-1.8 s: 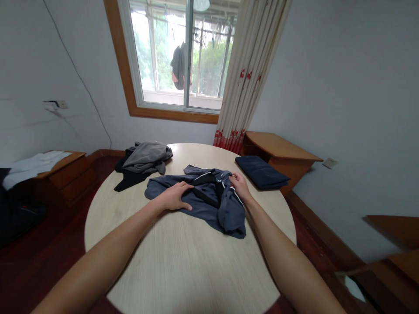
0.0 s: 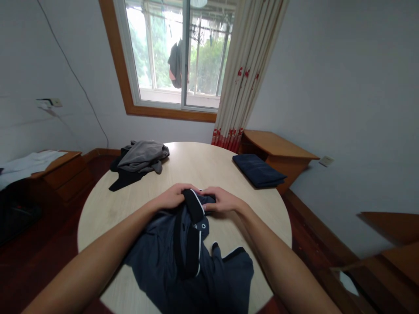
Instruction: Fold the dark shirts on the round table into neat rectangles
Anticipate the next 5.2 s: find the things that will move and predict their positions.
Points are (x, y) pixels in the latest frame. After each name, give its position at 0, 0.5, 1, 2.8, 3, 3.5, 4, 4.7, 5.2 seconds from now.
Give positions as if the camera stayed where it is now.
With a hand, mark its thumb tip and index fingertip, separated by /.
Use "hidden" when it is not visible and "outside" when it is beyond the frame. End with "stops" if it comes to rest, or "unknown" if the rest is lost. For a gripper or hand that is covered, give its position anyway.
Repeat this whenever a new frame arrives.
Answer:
slate blue polo shirt: (187, 257) (203, 226) (192, 202) (211, 92) (210, 143) (203, 196) (206, 198) (207, 203) (207, 205)
left hand: (190, 199)/(199, 196) (213, 215)/(204, 218) (177, 169)/(174, 174) unknown
right hand: (200, 210)/(197, 203) (224, 170)/(224, 176) (221, 173)/(223, 175) (395, 18)/(373, 34) (294, 42)/(296, 38) (220, 163)/(224, 160) (239, 170)/(244, 166) (242, 167)/(245, 166) (251, 149)/(256, 146)

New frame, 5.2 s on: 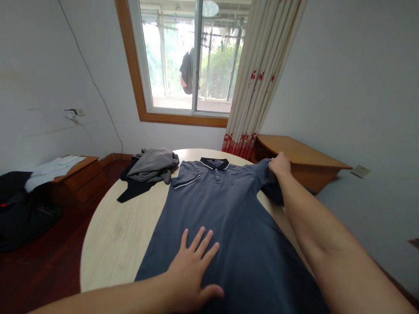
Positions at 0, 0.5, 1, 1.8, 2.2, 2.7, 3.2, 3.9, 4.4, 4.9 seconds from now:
slate blue polo shirt: (219, 222) (216, 233) (214, 234) (209, 219) (208, 213) (209, 217) (211, 235) (207, 228) (205, 232) (208, 232)
left hand: (224, 299)/(222, 246) (200, 189)/(195, 185) (156, 161)/(155, 156) (198, 175)/(192, 168) (200, 169)/(196, 163) (211, 179)/(209, 173) (201, 200)/(201, 191) (169, 176)/(169, 177) (168, 172)/(166, 174) unknown
right hand: (270, 159)/(276, 155) (227, 186)/(227, 185) (228, 189)/(228, 187) (221, 174)/(225, 170) (219, 169)/(223, 165) (215, 175)/(217, 171) (229, 194)/(230, 188) stops

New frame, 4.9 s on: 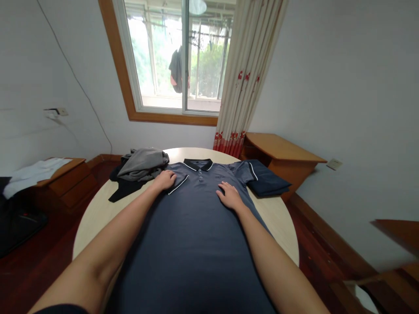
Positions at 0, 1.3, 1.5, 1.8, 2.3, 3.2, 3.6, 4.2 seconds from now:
slate blue polo shirt: (198, 225) (200, 218) (200, 218) (199, 218) (198, 222) (203, 218) stops
right hand: (217, 191)/(218, 185) (218, 191)/(218, 185) (218, 191)/(218, 185) (218, 192)/(218, 185) (218, 192)/(218, 186) (242, 167)/(242, 168) unknown

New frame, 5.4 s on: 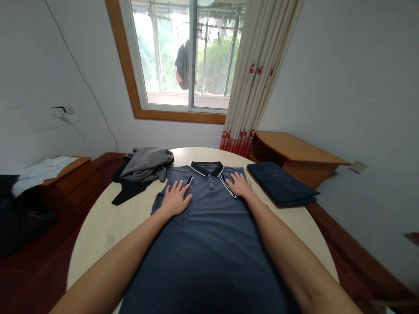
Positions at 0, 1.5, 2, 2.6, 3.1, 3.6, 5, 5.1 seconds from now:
slate blue polo shirt: (211, 229) (211, 243) (212, 244) (210, 242) (226, 246) (234, 253) (229, 229) (228, 228)
left hand: (191, 194)/(188, 185) (179, 218)/(176, 203) (199, 241)/(196, 221) (160, 240)/(155, 223) (204, 276)/(213, 242) unknown
right hand: (227, 179)/(232, 174) (245, 210)/(247, 200) (217, 227)/(218, 212) (242, 226)/(243, 214) (241, 227)/(239, 218) (203, 279)/(199, 256) (258, 298)/(249, 298) (254, 295)/(245, 290)

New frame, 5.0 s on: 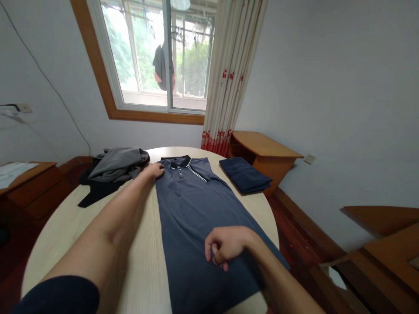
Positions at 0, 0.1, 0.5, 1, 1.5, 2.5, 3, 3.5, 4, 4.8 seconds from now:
slate blue polo shirt: (200, 218) (198, 217) (200, 218) (201, 218) (195, 210) stops
left hand: (164, 169)/(164, 167) (159, 166)/(160, 165) (159, 162)/(158, 163) (169, 167)/(164, 164) (172, 166)/(168, 162) (181, 282)/(174, 243) (169, 269)/(162, 231) (154, 259)/(162, 254) (158, 269)/(164, 246) (154, 289)/(158, 289)
right hand: (214, 266)/(207, 267) (210, 264)/(205, 262) (197, 279)/(189, 270) (205, 270)/(197, 265) (180, 241)/(175, 235) (177, 236)/(173, 232) (179, 232)/(169, 223) (176, 245)/(170, 232) (183, 255)/(164, 239) (180, 262)/(178, 258)

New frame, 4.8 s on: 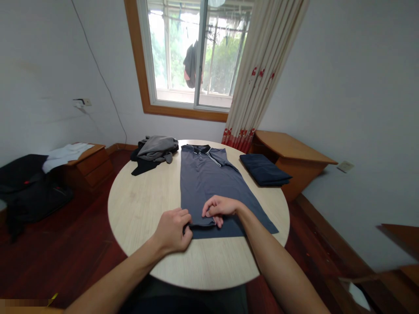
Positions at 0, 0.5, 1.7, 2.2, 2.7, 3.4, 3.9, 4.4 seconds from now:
slate blue polo shirt: (216, 186) (214, 187) (200, 186) (199, 188) (197, 182) stops
left hand: (187, 229)/(189, 231) (202, 200)/(201, 188) (216, 203)/(220, 193) (218, 222)/(219, 217) (219, 220)/(220, 216) (213, 228)/(204, 221) (215, 229)/(209, 226) (217, 231)/(214, 227)
right hand: (205, 218)/(202, 219) (205, 192)/(204, 192) (226, 199)/(222, 194) (226, 165)/(226, 163) unknown

